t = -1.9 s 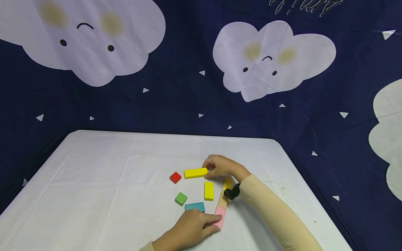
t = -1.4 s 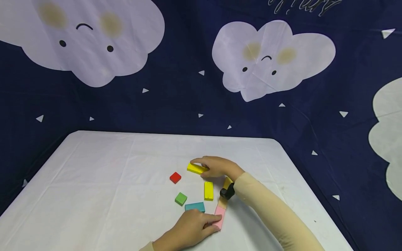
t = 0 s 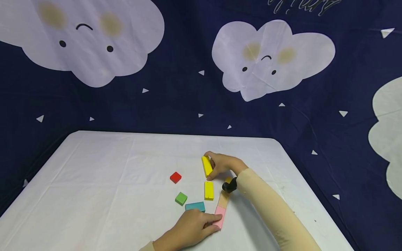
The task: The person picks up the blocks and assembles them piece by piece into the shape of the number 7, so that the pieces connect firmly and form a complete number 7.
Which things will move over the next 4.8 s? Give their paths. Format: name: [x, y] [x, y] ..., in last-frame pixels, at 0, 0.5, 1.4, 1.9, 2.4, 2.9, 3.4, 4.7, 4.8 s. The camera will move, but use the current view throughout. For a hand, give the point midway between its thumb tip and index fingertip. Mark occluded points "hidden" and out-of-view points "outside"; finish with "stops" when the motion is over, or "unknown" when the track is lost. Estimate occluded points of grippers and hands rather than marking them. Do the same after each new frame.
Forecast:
long yellow block: [207, 166] [219, 160] [229, 166] [231, 168] stops
right hand: [206, 168] [218, 162] [229, 167] [231, 169] [231, 169] [230, 169] [230, 170] [209, 177] [208, 178]

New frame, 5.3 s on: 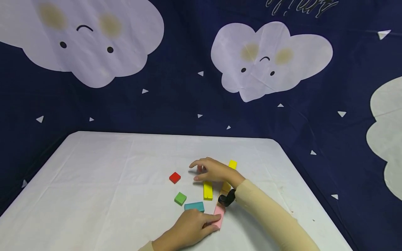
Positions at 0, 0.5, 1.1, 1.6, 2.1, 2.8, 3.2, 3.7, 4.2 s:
small red block: [175, 178] [175, 178] [175, 178] [176, 176] [193, 164] [227, 152] [232, 157] stops
right hand: [192, 175] [181, 173] [178, 178] [178, 178] [195, 165] [229, 153] [234, 157] stops

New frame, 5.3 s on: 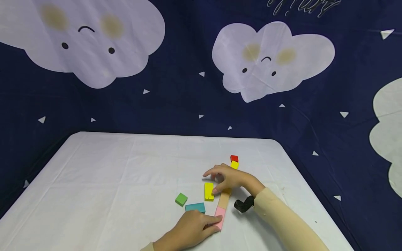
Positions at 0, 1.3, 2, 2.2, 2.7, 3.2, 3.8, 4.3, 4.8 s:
short yellow block: [209, 192] [208, 186] [210, 170] [215, 162] [220, 157] [224, 156] stops
right hand: [208, 185] [209, 186] [214, 171] [218, 163] [224, 158] [227, 158] [228, 159] [228, 156] [219, 158]

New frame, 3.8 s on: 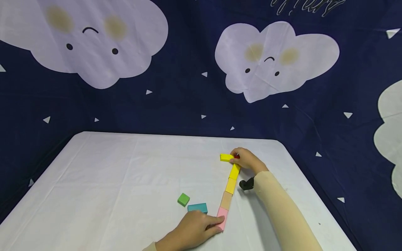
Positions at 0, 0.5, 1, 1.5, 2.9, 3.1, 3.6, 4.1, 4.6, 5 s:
teal rectangular block: [197, 208] [197, 208] [197, 208] [197, 208] [200, 206] [200, 205] [201, 205] [206, 203] [207, 203] [204, 197]
right hand: [231, 160] [230, 157] [221, 158] [209, 177] [203, 196] [203, 197] [205, 200] [209, 194] [208, 200] [207, 195]

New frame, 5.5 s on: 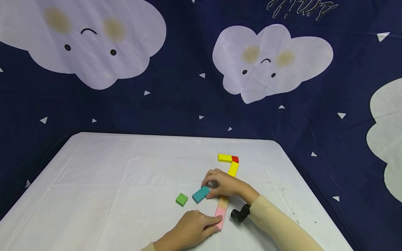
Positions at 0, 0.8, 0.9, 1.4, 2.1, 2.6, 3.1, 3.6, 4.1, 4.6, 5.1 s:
teal rectangular block: [201, 194] [206, 162] [207, 160] [210, 159] [211, 156] stops
right hand: [204, 194] [210, 162] [211, 161] [214, 160] [216, 158] [217, 158] [214, 155] [194, 172] [182, 193] [182, 201] [184, 194]

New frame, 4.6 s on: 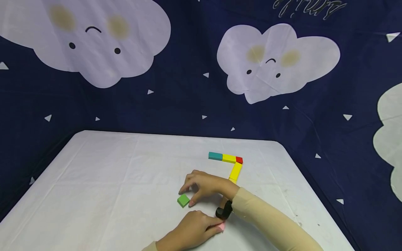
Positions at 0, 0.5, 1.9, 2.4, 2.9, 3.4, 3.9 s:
small green block: [183, 201] [185, 194] [204, 155] stops
right hand: [185, 201] [187, 194] [206, 155] stops

